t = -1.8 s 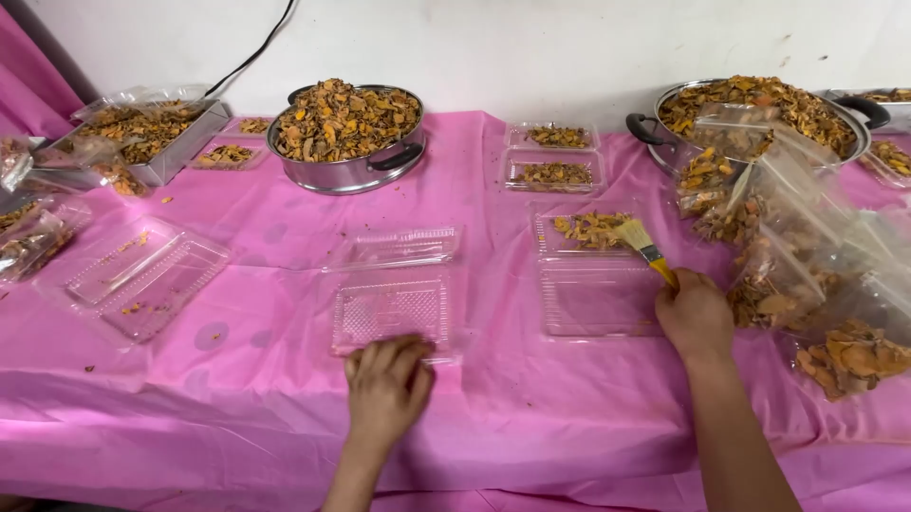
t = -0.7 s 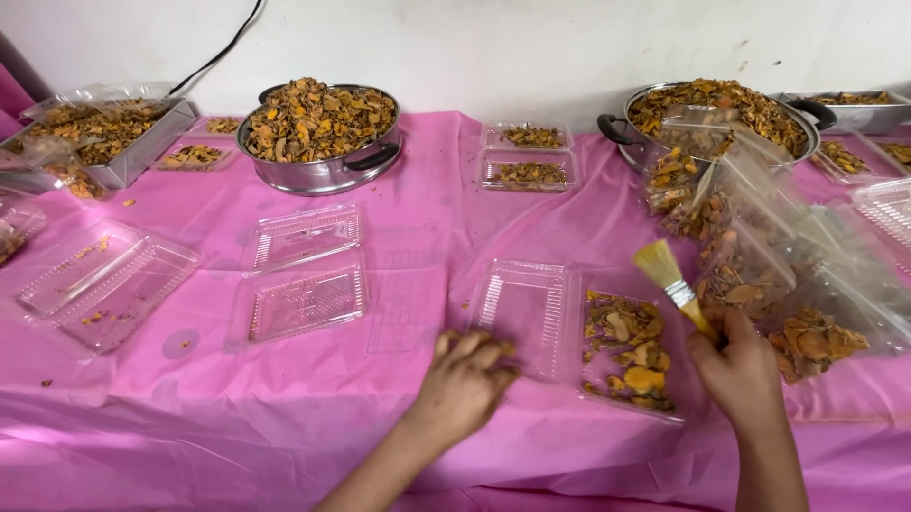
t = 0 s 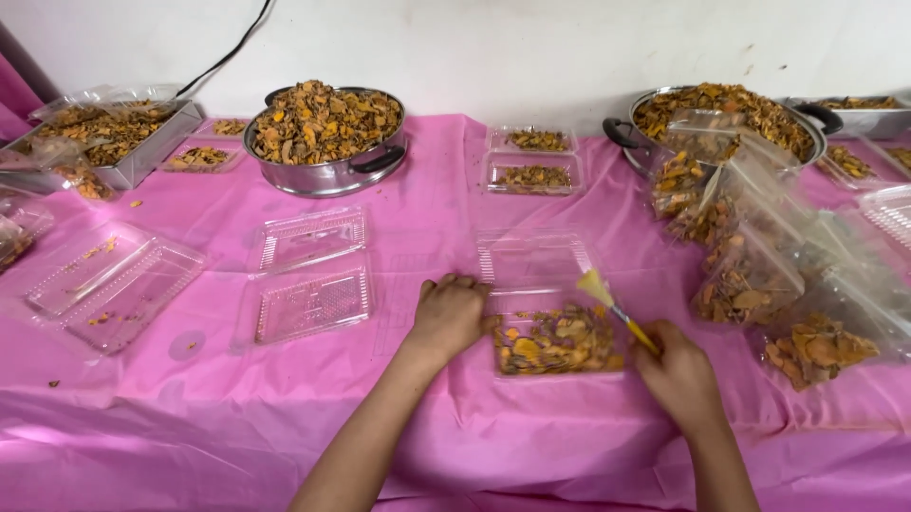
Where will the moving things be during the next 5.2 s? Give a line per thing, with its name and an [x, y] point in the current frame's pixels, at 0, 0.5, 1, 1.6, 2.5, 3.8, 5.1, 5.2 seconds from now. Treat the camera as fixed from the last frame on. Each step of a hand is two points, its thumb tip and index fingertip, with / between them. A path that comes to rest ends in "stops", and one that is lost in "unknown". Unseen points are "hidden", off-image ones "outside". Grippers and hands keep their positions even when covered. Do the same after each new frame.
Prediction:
yellow-handled paintbrush: [618, 311] [608, 336] [618, 314] [683, 279] [675, 318] [645, 340] [631, 340] [638, 339]
clear clamshell container full of dried slices: [548, 303] [547, 314] [571, 294] stops
clear clamshell container, mostly empty: [312, 276] [315, 274] [390, 296] stops
large round dried orange slice: hidden hidden hidden hidden [569, 283] [587, 305] [602, 280] [610, 280]
left hand: [497, 323]/[481, 297] [364, 340]/[354, 300] [404, 373]/[448, 350] [481, 378]/[480, 370] [573, 261]/[548, 278] [579, 288]/[577, 304] [600, 277]/[610, 279] [609, 286]/[617, 278]
right hand: [638, 350]/[640, 340] [596, 382]/[608, 359] [639, 346]/[636, 325] [684, 338]/[691, 316] [679, 331]/[682, 336] [670, 378]/[661, 367] [653, 364]/[649, 350] [661, 359]/[655, 347]

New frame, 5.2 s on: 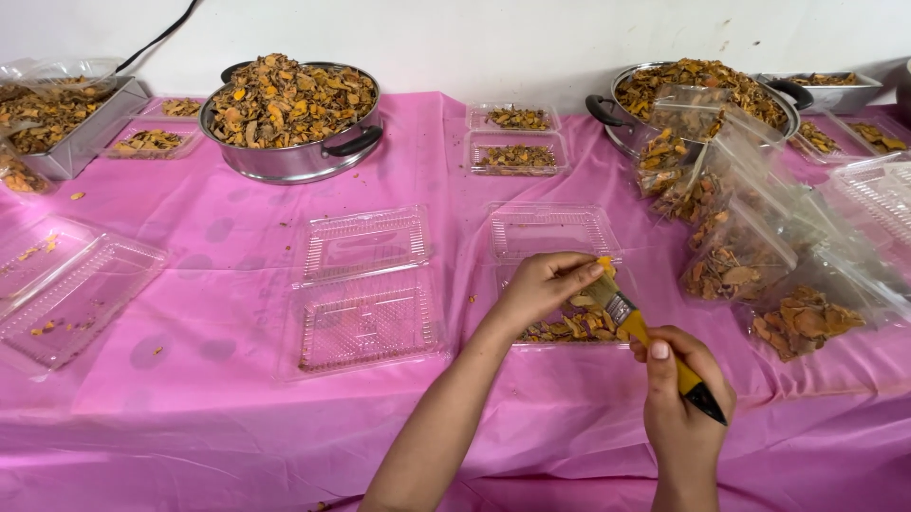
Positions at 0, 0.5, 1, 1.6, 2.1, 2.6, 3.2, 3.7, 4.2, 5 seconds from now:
yellow-handled paintbrush: [633, 324] [609, 326] [646, 310] [588, 348] [646, 323] [670, 312] [676, 319] [626, 335] [606, 348] [687, 318]
large round dried orange slice: [604, 266] [575, 246] [565, 248] [552, 257] [541, 259] [427, 288] [317, 316] stops
small dried orange slice: hidden hidden hidden hidden hidden hidden hidden [552, 278] [538, 260] [323, 365]
left hand: [600, 271]/[607, 262] [565, 246]/[568, 231] [558, 242]/[569, 251] [551, 237]/[572, 244] [539, 232]/[552, 239] [379, 298]/[368, 292] [532, 299]/[523, 311] [546, 278]/[558, 267] [528, 284]/[541, 290] [556, 333]/[549, 329]
right hand: [658, 344]/[650, 332] [624, 334]/[621, 330] [671, 335]/[665, 326] [613, 353]/[603, 349] [684, 333]/[667, 331] [706, 317]/[697, 326] [705, 325]/[693, 327] [647, 361]/[638, 351] [623, 354]/[611, 359] [721, 326]/[708, 329]

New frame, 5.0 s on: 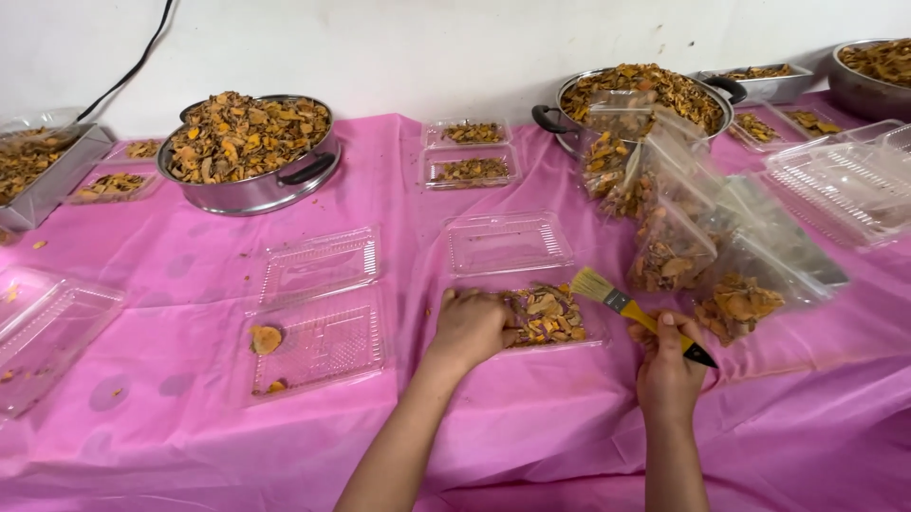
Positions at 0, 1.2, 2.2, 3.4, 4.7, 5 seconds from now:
yellow-handled paintbrush: [633, 310] [557, 330] [610, 299] [634, 299] [543, 324] [559, 317]
small dried brown slice: hidden [461, 260] [272, 358] stops
tiny dried slice: hidden hidden [502, 280] [367, 291] [287, 348] [287, 348]
left hand: [513, 334]/[507, 331] [451, 265]/[469, 257] [502, 290]/[504, 281] [361, 299]/[365, 283] [500, 274]/[510, 263] [488, 266]/[495, 261]
right hand: [665, 315]/[654, 318] [585, 338]/[576, 330] [640, 306]/[624, 301] [668, 307]/[660, 314] [556, 357]/[548, 338] [584, 353]/[574, 329]

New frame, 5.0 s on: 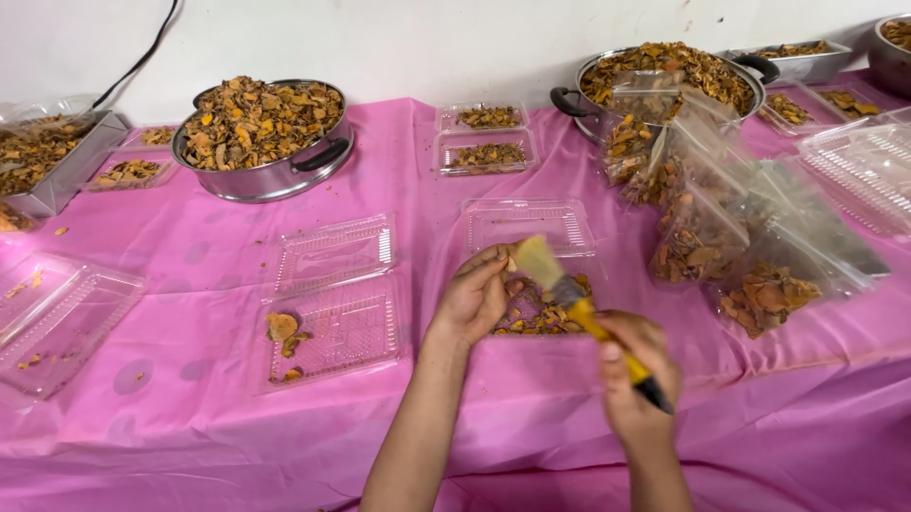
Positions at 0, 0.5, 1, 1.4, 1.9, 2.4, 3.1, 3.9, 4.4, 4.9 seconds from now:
yellow-handled paintbrush: [582, 311] [658, 302] [641, 310] [582, 309] [606, 300] [573, 317] [650, 318] [631, 316] [578, 313] [665, 303]
crescent-shaped dried slice: [512, 263] [435, 295] [351, 330] stops
elongated dried yellow slice: hidden hidden hidden [563, 256] [544, 257] [545, 246] [352, 365] stops
rounded dried tan slice: hidden hidden hidden hidden hidden hidden hidden [551, 251] [567, 252] [450, 291]
left hand: [507, 258]/[515, 254] [363, 326]/[371, 314] [569, 301]/[560, 297] [544, 262]/[551, 251] [541, 252]/[545, 248] [535, 241]/[544, 239] [547, 295]/[557, 285] [546, 262]/[556, 235] [540, 235]/[574, 250] [377, 300]/[373, 313]
right hand: [609, 349]/[597, 324] [690, 316]/[674, 307] [668, 320]/[657, 311] [596, 323]/[591, 315] [625, 313]/[617, 307] [596, 324]/[588, 318] [681, 325]/[666, 322] [666, 348]/[652, 328] [594, 345]/[585, 327] [704, 308]/[684, 306]

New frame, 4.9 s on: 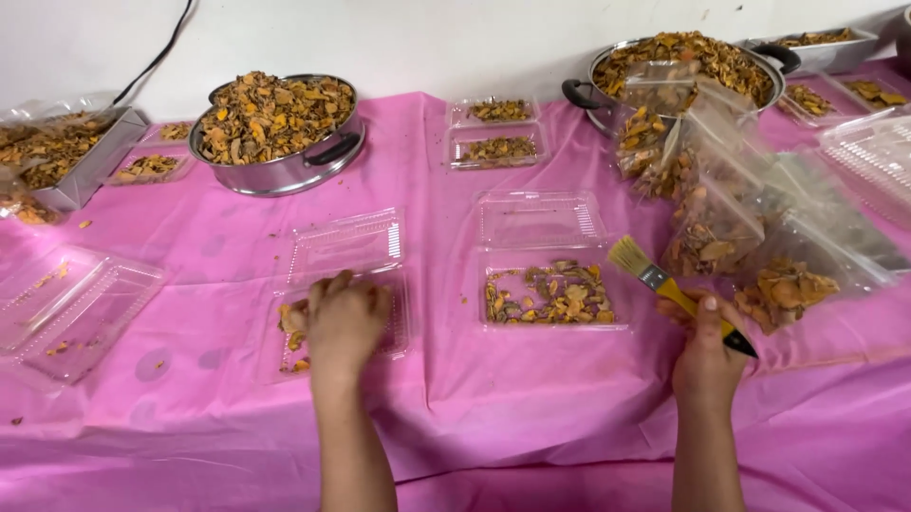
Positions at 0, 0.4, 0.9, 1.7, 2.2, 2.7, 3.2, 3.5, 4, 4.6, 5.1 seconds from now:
yellow-handled paintbrush: [670, 290] [671, 298] [659, 281] [621, 282] [667, 289] [671, 299] [616, 300] [615, 301] [592, 324] [658, 301] [650, 299]
rounded dried tan slice: [453, 279] [368, 307] stops
round dried orange slice: hidden hidden [565, 259] [552, 238] [395, 281] [383, 328] stops
small dried brown slice: hidden hidden hidden hidden hidden hidden [547, 276] [542, 257] [504, 239] [351, 317] [351, 317]
left hand: [381, 289]/[378, 302] [590, 311]/[572, 287] [562, 255]/[565, 273] [549, 227]/[568, 237] [384, 275]/[379, 280] [538, 296]/[524, 299] [545, 286]/[555, 266] [538, 262]/[541, 235] [506, 240]/[501, 219] [532, 295]/[538, 284] [537, 268]/[541, 263]
right hand: [710, 295]/[690, 294] [703, 304]/[682, 297] [690, 302]/[673, 287] [650, 314]/[628, 292] [706, 295]/[684, 290] [705, 305]/[684, 301] [645, 326]/[631, 310] [644, 329]/[632, 312] [615, 326]/[601, 329] [694, 304]/[677, 303] [683, 301]/[664, 297]

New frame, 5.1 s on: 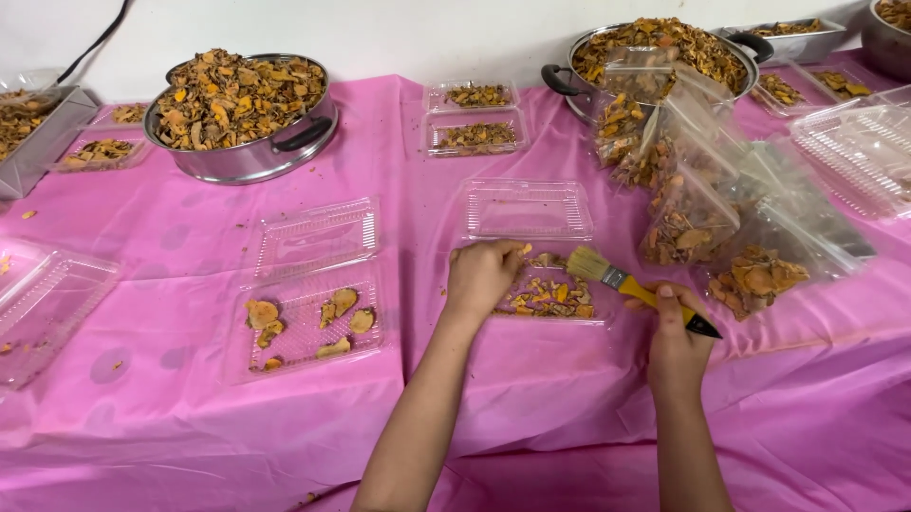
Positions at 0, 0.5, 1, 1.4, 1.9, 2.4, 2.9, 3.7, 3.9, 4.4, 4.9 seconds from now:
yellow-handled paintbrush: [632, 287] [574, 282] [559, 303] [516, 296] [509, 300] [612, 307] [538, 308] [647, 285] [640, 286] [594, 305] [580, 312]
thin dried orange slice: [525, 249] [513, 225] [501, 218] [490, 215] [487, 221] [346, 250] [284, 316] stops
tiny dried orange piece: hidden hidden hidden hidden hidden hidden [489, 271] [308, 321] stops
left hand: [519, 257]/[523, 251] [509, 234]/[514, 224] [496, 225]/[502, 215] [490, 223]/[497, 214] [485, 220]/[495, 224] [330, 263]/[340, 261] [490, 272]/[497, 267] [478, 294]/[483, 296] [500, 262]/[498, 273] [521, 243]/[533, 243] [520, 243]/[532, 240]
right hand: [664, 289]/[645, 284] [594, 302]/[588, 292] [570, 305]/[568, 302] [533, 315]/[525, 301] [520, 309]/[513, 305] [644, 314]/[629, 310] [554, 340]/[550, 318] [678, 290]/[663, 292] [673, 292]/[652, 286] [631, 324]/[611, 318] [602, 315]/[582, 333]

